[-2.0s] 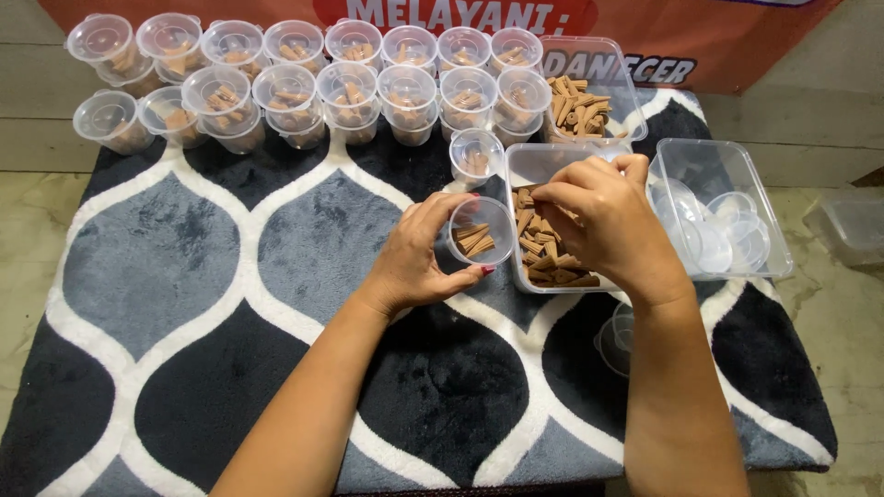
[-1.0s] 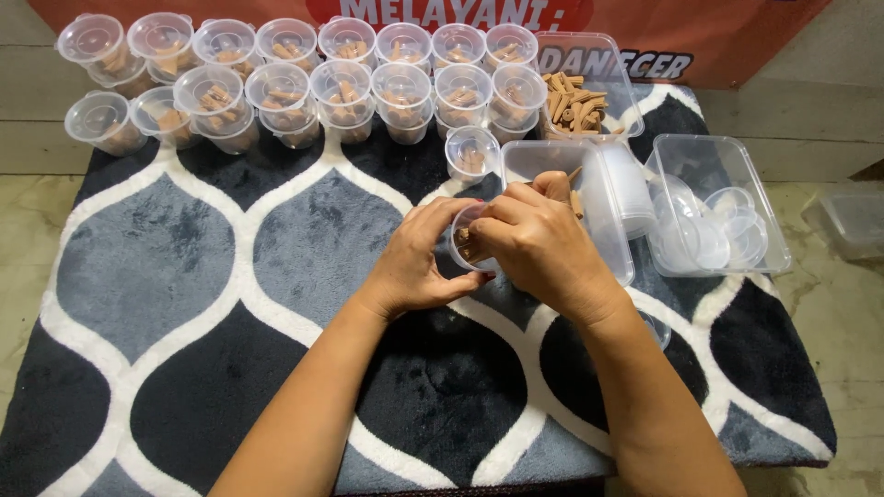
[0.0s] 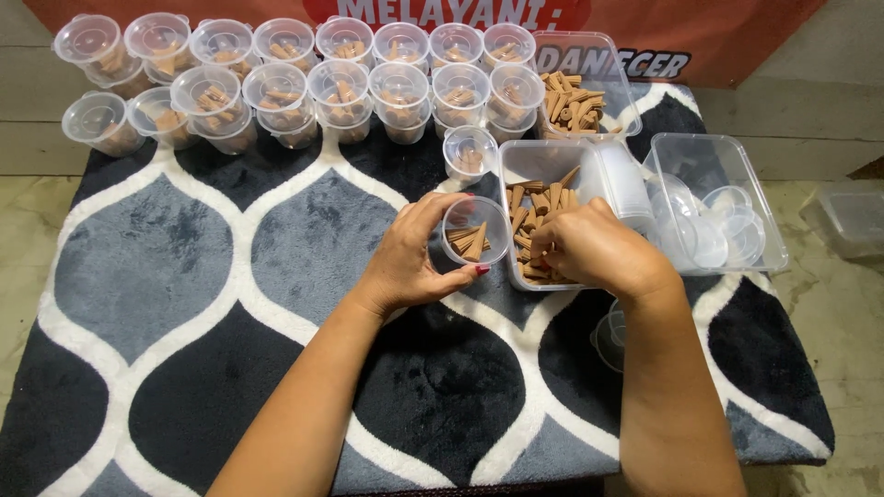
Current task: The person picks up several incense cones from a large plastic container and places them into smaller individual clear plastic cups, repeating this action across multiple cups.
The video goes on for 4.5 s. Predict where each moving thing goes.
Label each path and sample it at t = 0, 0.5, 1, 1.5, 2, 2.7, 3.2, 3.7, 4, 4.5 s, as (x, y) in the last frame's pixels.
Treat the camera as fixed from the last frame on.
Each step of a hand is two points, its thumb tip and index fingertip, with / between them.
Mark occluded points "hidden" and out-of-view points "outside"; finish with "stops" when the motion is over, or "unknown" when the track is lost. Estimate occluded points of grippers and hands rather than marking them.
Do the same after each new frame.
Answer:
small clear plastic cup: (472, 232) (477, 236) (471, 237) (474, 234) (468, 232) (415, 191) (417, 196) (418, 198) (424, 196) (400, 202)
round clear plastic lid: (617, 323) (617, 323) (617, 323) (617, 323) (620, 336) (366, 191) (384, 195) (382, 199) (402, 196) (370, 203)
brown incense cone: hidden (503, 200) (464, 237) (481, 244) (475, 242) hidden hidden hidden hidden hidden
left hand: (484, 273)/(471, 201) (489, 276)/(477, 201) (485, 279)/(477, 201) (482, 273)/(474, 204) (473, 268)/(465, 200) (421, 221)/(397, 160) (430, 221)/(406, 165) (437, 227)/(403, 174) (399, 221)/(410, 170) (369, 172)/(377, 177)
right hand: (548, 261)/(545, 265) (526, 195)/(521, 205) (473, 225)/(472, 235) (553, 192)/(541, 211) (598, 368)/(614, 334) (387, 202)/(418, 167) (394, 213)/(428, 196) (392, 220)/(427, 206) (400, 219)/(434, 208) (389, 233)/(410, 196)

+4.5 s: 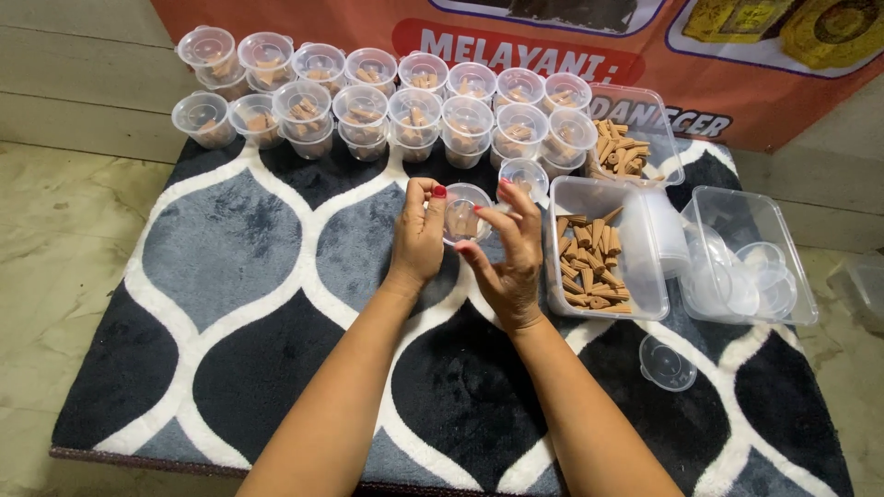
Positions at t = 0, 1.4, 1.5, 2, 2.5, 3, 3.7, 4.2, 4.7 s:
small clear plastic cup: (463, 218) (472, 236) (474, 237) (467, 240) (454, 224) (452, 227) (476, 206) (471, 236) (471, 240)
round clear plastic lid: (463, 213) (473, 231) (475, 233) (466, 234) (453, 220) (450, 223) (482, 201) (470, 232) (471, 237)
left hand: (437, 189)/(441, 194) (465, 202)/(469, 203) (471, 206)/(472, 205) (466, 202)/(465, 207) (428, 192)/(432, 199) (431, 192)/(433, 201) (473, 211)/(451, 193) (456, 197)/(478, 205) (464, 196)/(477, 206)
right hand: (454, 243)/(475, 213) (493, 213)/(493, 209) (497, 212)/(495, 209) (487, 214)/(485, 216) (488, 217)/(474, 216) (470, 225)/(467, 224) (486, 222)/(492, 221) (488, 208)/(480, 210) (489, 209)/(478, 215)

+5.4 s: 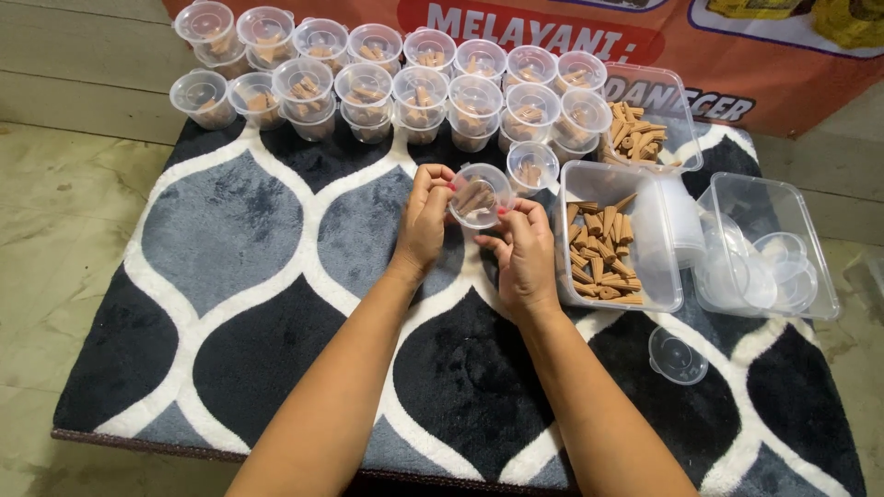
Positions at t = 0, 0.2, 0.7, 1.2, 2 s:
left hand: (448, 190)/(452, 183) (453, 192)/(461, 183) (455, 191)/(458, 179) (457, 186)/(469, 175) (458, 191)/(464, 187)

